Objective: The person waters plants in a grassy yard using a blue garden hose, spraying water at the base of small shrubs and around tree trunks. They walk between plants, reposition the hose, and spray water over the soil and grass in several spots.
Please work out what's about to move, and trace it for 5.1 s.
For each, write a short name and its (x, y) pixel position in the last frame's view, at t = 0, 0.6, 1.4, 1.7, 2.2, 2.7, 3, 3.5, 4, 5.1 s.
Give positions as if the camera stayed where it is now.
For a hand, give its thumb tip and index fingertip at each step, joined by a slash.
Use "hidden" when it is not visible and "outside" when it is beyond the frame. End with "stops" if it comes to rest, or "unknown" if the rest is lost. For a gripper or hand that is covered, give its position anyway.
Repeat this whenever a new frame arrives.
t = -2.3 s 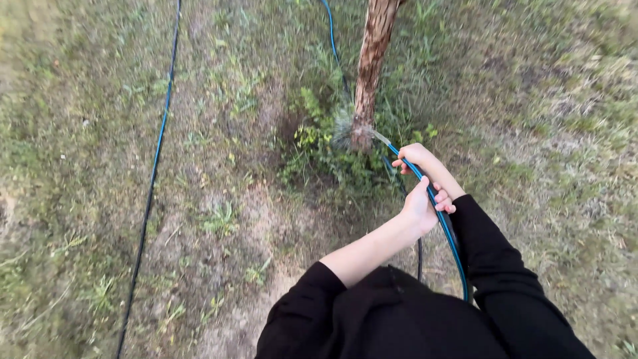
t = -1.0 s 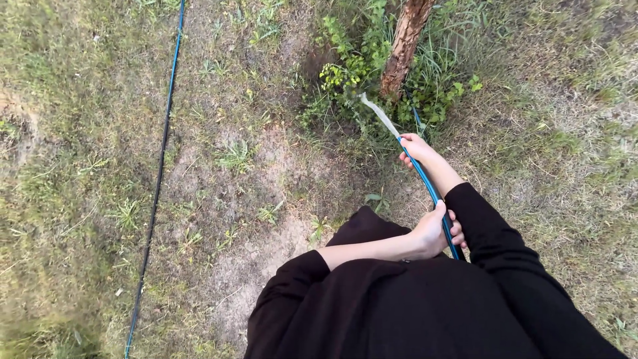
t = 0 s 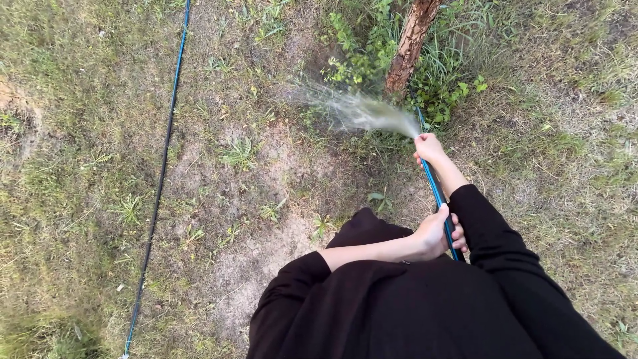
blue garden hose: (436, 189) (451, 198) (485, 219) (474, 216) (465, 212) (464, 208) (463, 204) (461, 202) (484, 201) (500, 225)
left hand: (444, 203)/(455, 221) (460, 212)/(468, 231) (490, 238)/(492, 258) (484, 234)/(487, 254) (478, 230)/(484, 249) (477, 227)/(483, 246) (476, 223)/(482, 242) (474, 219)/(480, 238) (486, 224)/(487, 244) (497, 242)/(494, 260)
right hand: (416, 139)/(416, 140) (436, 150)/(435, 154) (490, 165)/(494, 166) (465, 166)/(465, 169) (434, 159)/(436, 157) (440, 148)/(442, 145) (441, 142)/(443, 138) (435, 146)/(437, 145) (496, 139)/(504, 139) (527, 182)/(534, 186)

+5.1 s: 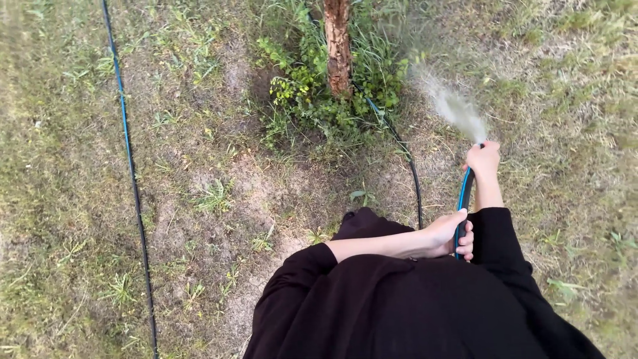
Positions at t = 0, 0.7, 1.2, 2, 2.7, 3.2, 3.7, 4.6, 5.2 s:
blue garden hose: (466, 191) (474, 191) (448, 192) (394, 173) (403, 172) (398, 171) (395, 172) (397, 171) (400, 169)
left hand: (466, 210)/(468, 229) (473, 213)/(474, 231) (455, 205)/(460, 223) (405, 185)/(417, 199) (416, 186)/(427, 201) (414, 185)/(425, 199) (412, 185)/(423, 199) (415, 188)/(425, 203) (417, 188)/(428, 204)
right hand: (477, 143)/(485, 144) (491, 132)/(499, 131) (440, 156)/(436, 162) (364, 139)/(366, 143) (365, 127)/(368, 123) (357, 130)/(359, 126) (353, 133)/(356, 130) (357, 121)/(361, 116) (364, 116)/(368, 111)

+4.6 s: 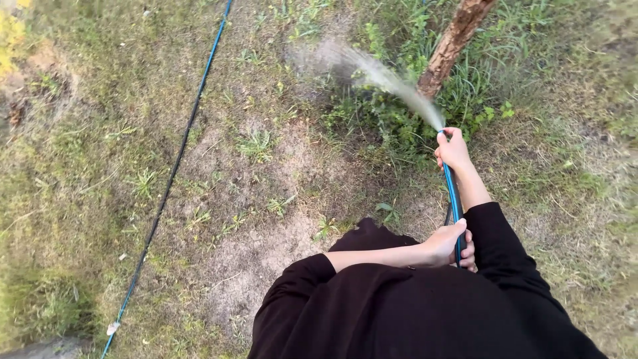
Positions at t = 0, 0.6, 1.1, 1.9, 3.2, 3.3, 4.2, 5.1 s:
blue garden hose: (454, 196) (458, 197) (457, 196) (460, 193) (463, 185) (468, 190) (488, 225) (481, 232)
left hand: (465, 220)/(469, 238) (467, 222)/(471, 241) (468, 221)/(471, 240) (470, 219)/(473, 237) (479, 213)/(483, 227) (483, 218)/(486, 232) (490, 242)/(488, 259) (493, 256)/(492, 273)
right hand: (438, 134)/(443, 131) (449, 132)/(454, 129) (446, 133)/(451, 130) (447, 133)/(451, 130) (447, 133)/(452, 132) (451, 135)/(457, 134) (509, 183)/(509, 187) (473, 179)/(469, 179)

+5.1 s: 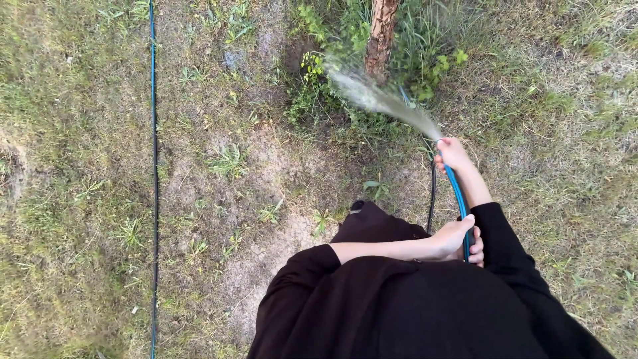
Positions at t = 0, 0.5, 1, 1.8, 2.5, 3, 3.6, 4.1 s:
blue garden hose: (460, 195) (462, 190) (453, 188) (458, 182) (458, 182) (457, 182) (457, 182) (466, 199)
left hand: (475, 217)/(478, 235) (475, 213)/(478, 232) (471, 208)/(475, 226) (470, 207)/(473, 226) (471, 208)/(473, 227) (469, 210)/(473, 227) (467, 211)/(469, 229) (465, 228)/(463, 246)
right hand: (440, 144)/(436, 144) (446, 135)/(444, 134) (419, 143)/(417, 146) (447, 122)/(450, 120) (446, 123)/(451, 122) (444, 124)/(448, 122) (449, 123)/(454, 121) (482, 133)/(489, 133)

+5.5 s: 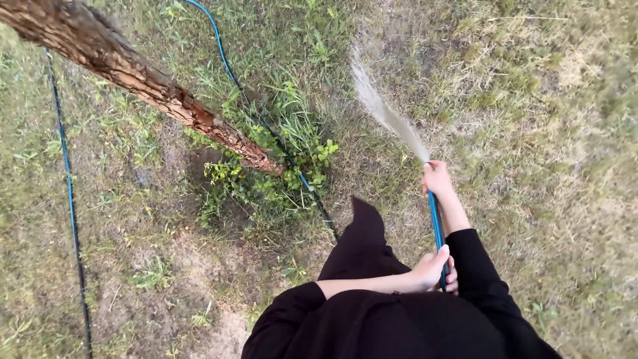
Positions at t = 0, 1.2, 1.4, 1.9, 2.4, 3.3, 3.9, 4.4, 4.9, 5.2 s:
blue garden hose: (437, 223) (440, 51) (442, 19) outside outside outside outside outside outside outside
left hand: (446, 246)/(452, 264) (460, 50)/(470, 61) (455, 21)/(467, 29) outside outside outside outside outside outside outside
right hand: (425, 165)/(431, 162) (408, 17)/(410, 21) outside outside outside outside outside outside outside outside

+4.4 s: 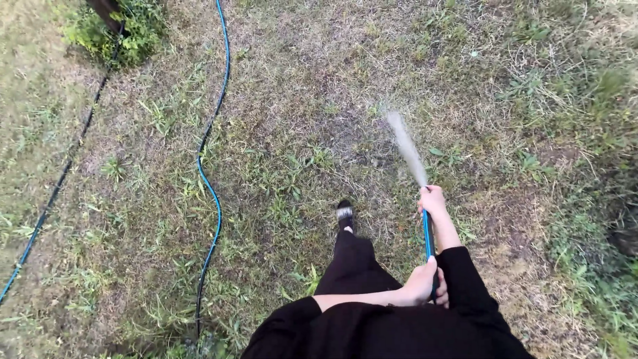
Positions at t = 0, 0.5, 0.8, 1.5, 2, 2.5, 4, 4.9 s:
blue garden hose: (429, 236) (394, 105) (401, 77) (390, 145) (436, 138) (457, 106) (404, 17) outside
left hand: (432, 255)/(441, 274) (387, 110)/(394, 130) (393, 94)/(396, 112) (381, 153)/(376, 168) (434, 141)/(428, 156) (453, 125)/(442, 137) (368, 17)/(359, 25) outside
right hand: (423, 187)/(422, 190) (399, 56)/(399, 61) (407, 22)/(412, 23) (405, 111)/(408, 114) (446, 107)/(445, 110) (485, 62)/(483, 68) outside outside

